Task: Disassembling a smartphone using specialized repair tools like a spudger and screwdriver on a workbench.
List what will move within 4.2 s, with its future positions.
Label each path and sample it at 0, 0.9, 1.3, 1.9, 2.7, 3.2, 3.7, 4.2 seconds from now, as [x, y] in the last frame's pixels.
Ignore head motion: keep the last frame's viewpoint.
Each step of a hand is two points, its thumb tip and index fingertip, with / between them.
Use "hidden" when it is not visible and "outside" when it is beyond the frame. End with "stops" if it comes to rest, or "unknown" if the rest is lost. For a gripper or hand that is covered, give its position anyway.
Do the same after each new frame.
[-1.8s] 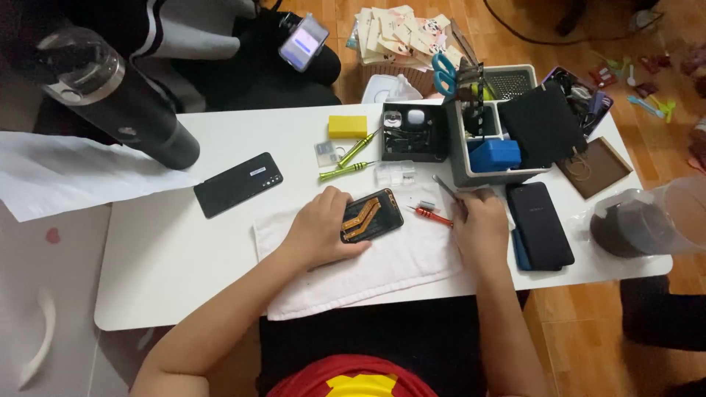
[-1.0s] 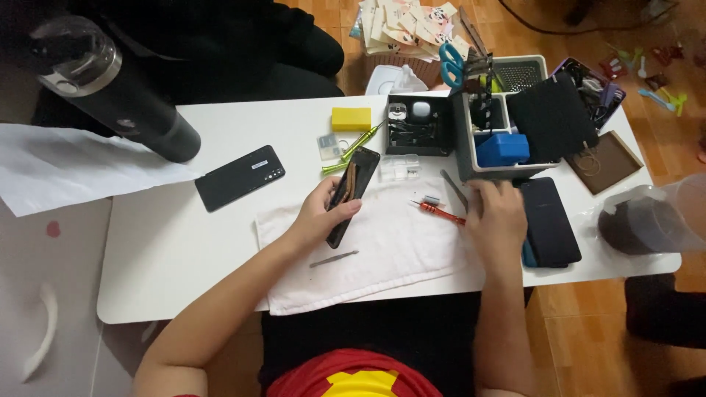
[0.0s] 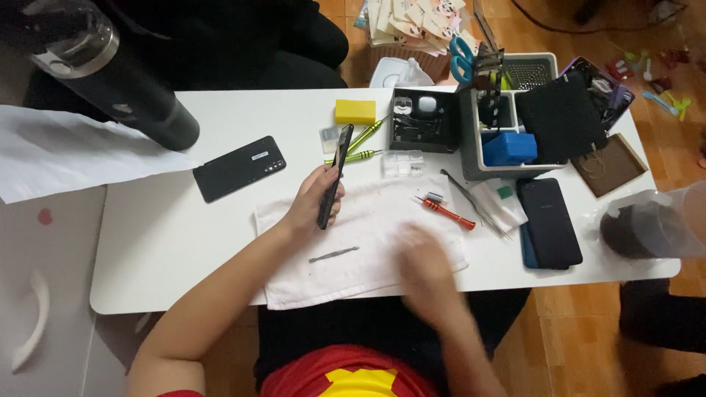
opened smartphone with orange flex cables: [335, 176] [347, 186] [351, 193] [349, 190] [351, 191] [353, 193] [344, 186] [342, 184]
small metal spudger: [334, 254] [424, 177] [401, 173] [393, 180] [393, 185] [388, 192] [373, 201] [369, 205]
left hand: [335, 168]/[340, 175] [358, 221]/[353, 179] [362, 225]/[358, 186] [364, 220]/[352, 182] [370, 221]/[352, 178] [365, 230]/[345, 184] [343, 198]/[352, 182] [338, 193]/[353, 182]
right hand: [405, 258]/[396, 247] [415, 187]/[404, 197] [401, 170]/[388, 172] [399, 174]/[377, 176] [398, 180]/[375, 181] [392, 185]/[370, 190] [374, 195]/[355, 204] [369, 200]/[350, 211]

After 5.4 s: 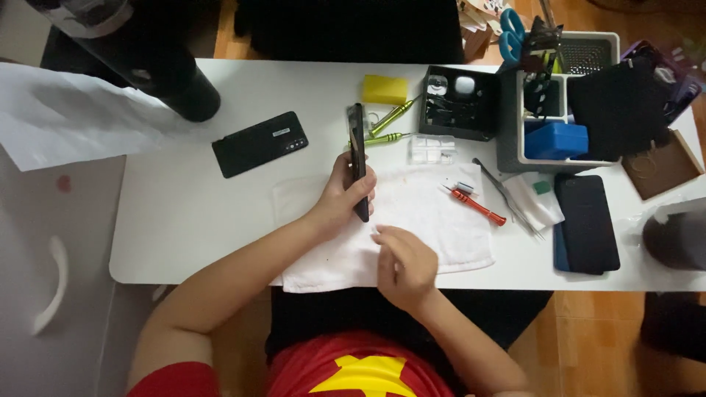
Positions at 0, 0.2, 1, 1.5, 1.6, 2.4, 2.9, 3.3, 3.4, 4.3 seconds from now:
opened smartphone with orange flex cables: [359, 162] [364, 166] [375, 178] [381, 179] [383, 180] [401, 186] [399, 186] [404, 185] [406, 187] [404, 196]
left hand: [374, 173]/[366, 158] [378, 179]/[373, 163] [388, 202]/[375, 172] [399, 216]/[372, 172] [398, 217]/[372, 170] [365, 182]/[391, 167] [356, 173]/[390, 167] [380, 196]/[395, 170] [388, 215]/[399, 174] [398, 242]/[399, 184]
right hand: [383, 241]/[372, 235] [421, 216]/[458, 189] [383, 223]/[376, 218] [390, 226]/[382, 220] [389, 225]/[382, 221] [413, 214]/[405, 210] [417, 214]/[408, 209] [415, 215]/[415, 195] [419, 213]/[418, 193] [412, 216]/[402, 198]

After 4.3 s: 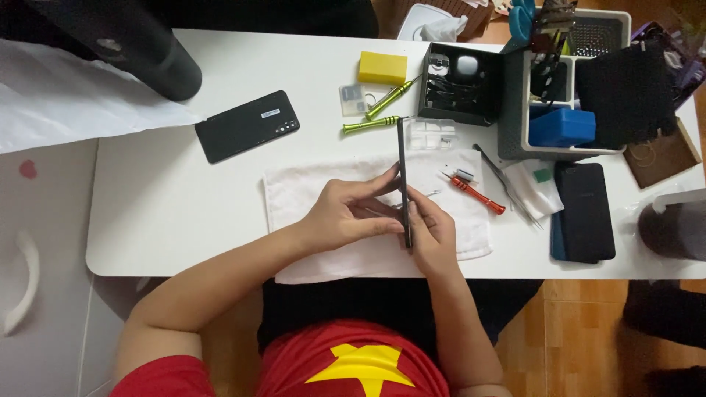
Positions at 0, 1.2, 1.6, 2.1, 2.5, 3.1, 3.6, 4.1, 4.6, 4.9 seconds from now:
opened smartphone with orange flex cables: [404, 183] [384, 198] [373, 201] [356, 194] stops
long metal tweezers: [503, 181] [503, 181] [503, 181] [505, 180] [507, 187] [524, 185] [631, 249] [444, 213] [445, 219] [447, 220]
left hand: [397, 232]/[399, 171] [380, 188]/[362, 137] [380, 184]/[373, 142] [376, 181]/[372, 140] [375, 178]/[371, 140] [376, 177]/[371, 140] [375, 177]/[369, 139] [378, 178]/[365, 138] [379, 178]/[361, 139] [377, 179]/[358, 139]
right hand: [411, 204]/[400, 184] [390, 228]/[383, 228] [397, 232]/[384, 207] [520, 203]/[525, 205] [529, 215]/[527, 214] [526, 211]/[536, 217] [598, 242]/[624, 251] [402, 231]/[408, 224] [396, 228]/[403, 224] [396, 229]/[403, 225]

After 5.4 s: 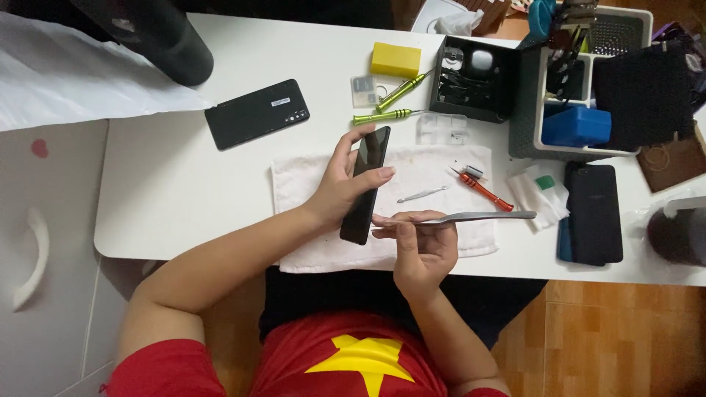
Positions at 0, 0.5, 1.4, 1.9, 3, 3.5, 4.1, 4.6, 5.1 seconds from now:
opened smartphone with orange flex cables: [365, 185] [365, 187] [360, 179] [358, 175] [365, 179] [356, 169] [351, 168] [356, 173] [368, 170]
long metal tweezers: [458, 217] [454, 246] [457, 238] [519, 204] [508, 210] stops
small black SIM tray: hidden hidden hidden hidden hidden [403, 209] [421, 164] stops
left hand: [388, 173]/[370, 130] [388, 175]/[369, 130] [385, 172]/[350, 119] [383, 164]/[352, 116] [396, 186]/[348, 118] [386, 177]/[333, 110] [382, 166]/[330, 101] [373, 162]/[342, 110] [380, 175]/[335, 104]
right hand: [406, 223]/[413, 219] [385, 225]/[390, 229] [397, 223]/[397, 223] [499, 226]/[504, 231] [389, 224]/[385, 227] [417, 215]/[411, 216] [442, 167]/[435, 162] [395, 219]/[391, 206] [402, 209]/[398, 198]

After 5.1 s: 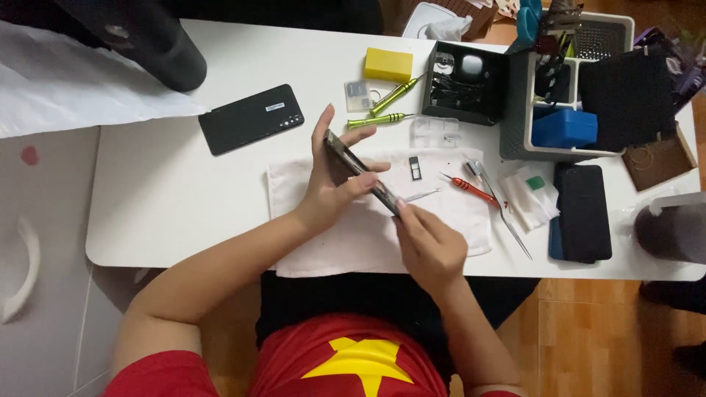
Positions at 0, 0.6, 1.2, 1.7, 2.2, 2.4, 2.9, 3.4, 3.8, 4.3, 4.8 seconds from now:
opened smartphone with orange flex cables: [363, 174] [342, 158] [340, 153] [346, 157] [349, 166] [352, 167] [353, 167] [352, 172] [346, 179] stops
small black SIM tray: [415, 168] [400, 169] [388, 160] stops
left hand: [375, 179]/[329, 110] [359, 157]/[302, 103] [356, 150]/[298, 99] [363, 156]/[307, 104] [370, 165]/[318, 106] [374, 166]/[327, 117] [349, 152]/[360, 135] [367, 157]/[323, 98] [375, 176]/[342, 99] [378, 182]/[344, 105] [379, 186]/[353, 113]
right hand: [397, 213]/[392, 201] [414, 177]/[415, 170] [428, 141]/[419, 132] [456, 159]/[445, 146] [390, 210]/[384, 194] [392, 212]/[387, 200] [380, 214]/[409, 178] [371, 213]/[376, 191] [362, 232]/[356, 214] [361, 227]/[359, 214] [365, 218]/[361, 207]

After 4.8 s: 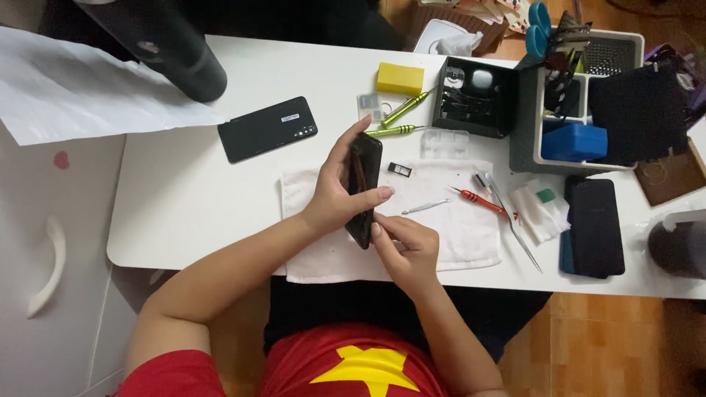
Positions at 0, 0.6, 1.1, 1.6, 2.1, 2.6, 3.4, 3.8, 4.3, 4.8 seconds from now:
opened smartphone with orange flex cables: [363, 190] [360, 192] [361, 194] [366, 200] [374, 206] [374, 208] [387, 237] [379, 221] [378, 227] [382, 236]
left hand: [389, 195]/[366, 124] [374, 175]/[366, 131] [374, 177]/[369, 134] [381, 200]/[377, 142] [401, 232]/[379, 139] [395, 234]/[382, 144] [406, 270]/[407, 192] [404, 253]/[398, 176] [403, 256]/[399, 182] [407, 261]/[403, 193]
right hand: [376, 226]/[371, 215] [371, 212]/[365, 201] [376, 197]/[370, 185] [388, 180]/[381, 170] [404, 181]/[399, 167] [395, 213]/[397, 197] [403, 230]/[402, 219] [406, 249]/[406, 228] [408, 252]/[406, 235] [405, 249]/[403, 243]

